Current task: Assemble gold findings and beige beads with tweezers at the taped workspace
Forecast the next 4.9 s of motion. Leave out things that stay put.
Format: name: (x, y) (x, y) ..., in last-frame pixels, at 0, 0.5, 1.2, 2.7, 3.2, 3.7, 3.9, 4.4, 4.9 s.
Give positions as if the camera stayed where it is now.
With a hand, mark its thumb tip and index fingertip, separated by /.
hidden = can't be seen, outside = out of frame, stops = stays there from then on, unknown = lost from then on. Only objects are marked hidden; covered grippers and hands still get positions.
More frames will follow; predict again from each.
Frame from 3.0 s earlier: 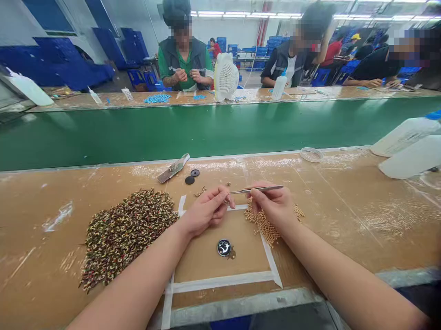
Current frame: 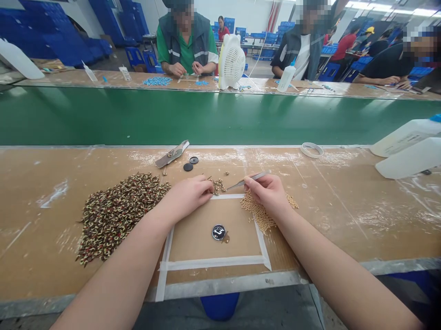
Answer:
left hand: (211, 194)/(211, 196) (219, 192)/(218, 194) (224, 196)/(225, 199) (230, 194)/(224, 193) (229, 194)/(223, 193) (229, 192)/(221, 192) (228, 192)/(221, 192) (208, 174)/(203, 176) (196, 173)/(192, 175)

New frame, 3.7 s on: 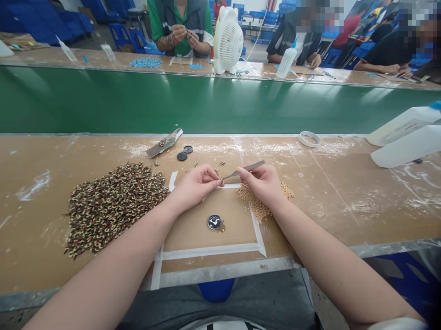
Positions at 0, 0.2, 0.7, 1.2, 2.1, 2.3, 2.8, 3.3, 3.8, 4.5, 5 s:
left hand: (224, 182)/(216, 182) (224, 182)/(216, 182) (202, 163)/(197, 166) (190, 163)/(186, 165) (211, 170)/(209, 172) (223, 176)/(218, 185) (227, 179)/(225, 189) (223, 173)/(223, 179) (224, 176)/(223, 187) (226, 178)/(226, 187) (212, 167)/(216, 169)
right hand: (238, 168)/(243, 182) (237, 169)/(241, 182) (244, 165)/(242, 172) (241, 167)/(241, 175) (246, 171)/(250, 178) (246, 172)/(245, 176) (241, 180)/(236, 180) (245, 170)/(242, 173) (244, 172)/(242, 175) stops

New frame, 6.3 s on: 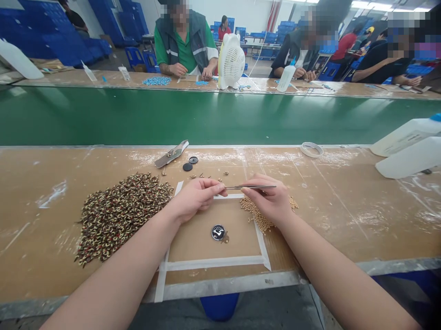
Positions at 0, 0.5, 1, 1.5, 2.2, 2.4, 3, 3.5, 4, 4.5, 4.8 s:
metal tweezers: (251, 187) (251, 184) (254, 181) (261, 191) (260, 190) (256, 189) (252, 187) (238, 213) (237, 214) (254, 178) (252, 178)
left hand: (226, 186)/(224, 195) (226, 184)/(222, 196) (225, 184)/(222, 193) (226, 186)/(221, 195) (226, 186)/(220, 195) (227, 185)/(220, 195) (209, 176)/(205, 182) (166, 176)/(165, 175) (166, 177)/(167, 174) (219, 180)/(216, 179) (225, 189)/(221, 188)
right hand: (243, 189)/(239, 189) (245, 187)/(242, 187) (249, 182)/(245, 184) (245, 193)/(241, 190) (244, 192)/(241, 189) (245, 191)/(241, 190) (245, 188)/(244, 194) (232, 223)/(229, 227) (230, 225)/(229, 228) (252, 176)/(254, 189) (248, 176)/(249, 187)

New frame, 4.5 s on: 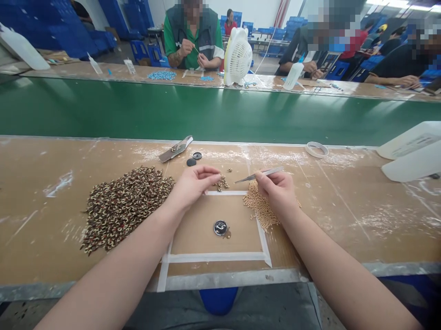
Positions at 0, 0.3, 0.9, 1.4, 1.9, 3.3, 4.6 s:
left hand: (223, 176)/(219, 175) (228, 185)/(224, 184) (231, 187)/(226, 187) (231, 186)/(225, 186) (229, 185)/(225, 185) (200, 175)/(193, 178) (233, 184)/(231, 191)
right hand: (257, 173)/(258, 186) (252, 173)/(252, 184) (247, 175)/(246, 183) (246, 176)/(246, 184) (246, 177)/(244, 184) (258, 173)/(260, 179) (256, 177)/(253, 180)

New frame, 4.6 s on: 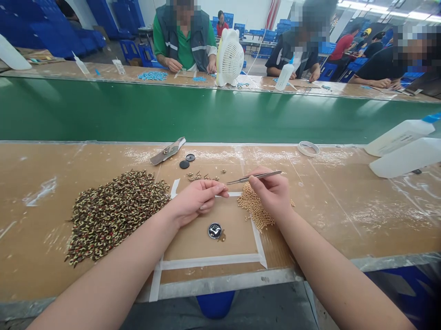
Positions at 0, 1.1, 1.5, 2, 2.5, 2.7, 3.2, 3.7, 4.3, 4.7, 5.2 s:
metal tweezers: (254, 177) (253, 181) (240, 199) (233, 209) (246, 186) (248, 179) (241, 180) (240, 181) (241, 182) (246, 179) (241, 185)
left hand: (226, 186)/(225, 193) (226, 185)/(228, 195) (176, 187)/(170, 188) (169, 188)/(171, 191) (218, 193)/(218, 194) (221, 197)/(222, 196) (222, 199)/(222, 189) (222, 199)/(220, 191) (223, 198)/(219, 191) (209, 191)/(205, 184) (198, 190)/(194, 187)
right hand: (250, 178)/(247, 182) (248, 182)/(246, 187) (235, 202)/(234, 207) (227, 218)/(227, 222) (242, 186)/(245, 195) (245, 177)/(247, 187) (236, 180)/(238, 188) (234, 181)/(236, 189) (234, 182)/(236, 190) (241, 180)/(242, 186) (233, 194)/(236, 196)

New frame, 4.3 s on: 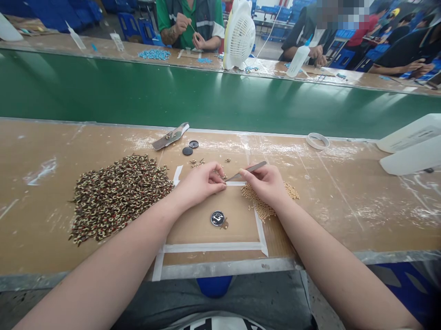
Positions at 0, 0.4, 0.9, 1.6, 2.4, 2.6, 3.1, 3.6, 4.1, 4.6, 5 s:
metal tweezers: (246, 171) (251, 168) (246, 175) (259, 164) (259, 177) (258, 178) (261, 170) (259, 170) (260, 171) (241, 198) (235, 202)
left hand: (226, 187)/(222, 179) (212, 179)/(209, 172) (200, 177)/(197, 174) (214, 166)/(209, 166) (233, 175)/(234, 185) (234, 177)/(231, 188) (232, 176)/(229, 187) (232, 175)/(231, 186) (224, 170)/(220, 184) (169, 168)/(168, 170) (171, 167)/(172, 170)
right hand: (239, 171)/(240, 179) (247, 169)/(247, 175) (238, 183)/(240, 185) (253, 169)/(262, 177) (244, 181)/(243, 180) (243, 182)/(242, 182) (247, 175)/(246, 179) (245, 174)/(244, 179) (246, 175)/(246, 183) (231, 212)/(231, 214) (227, 216)/(226, 217)

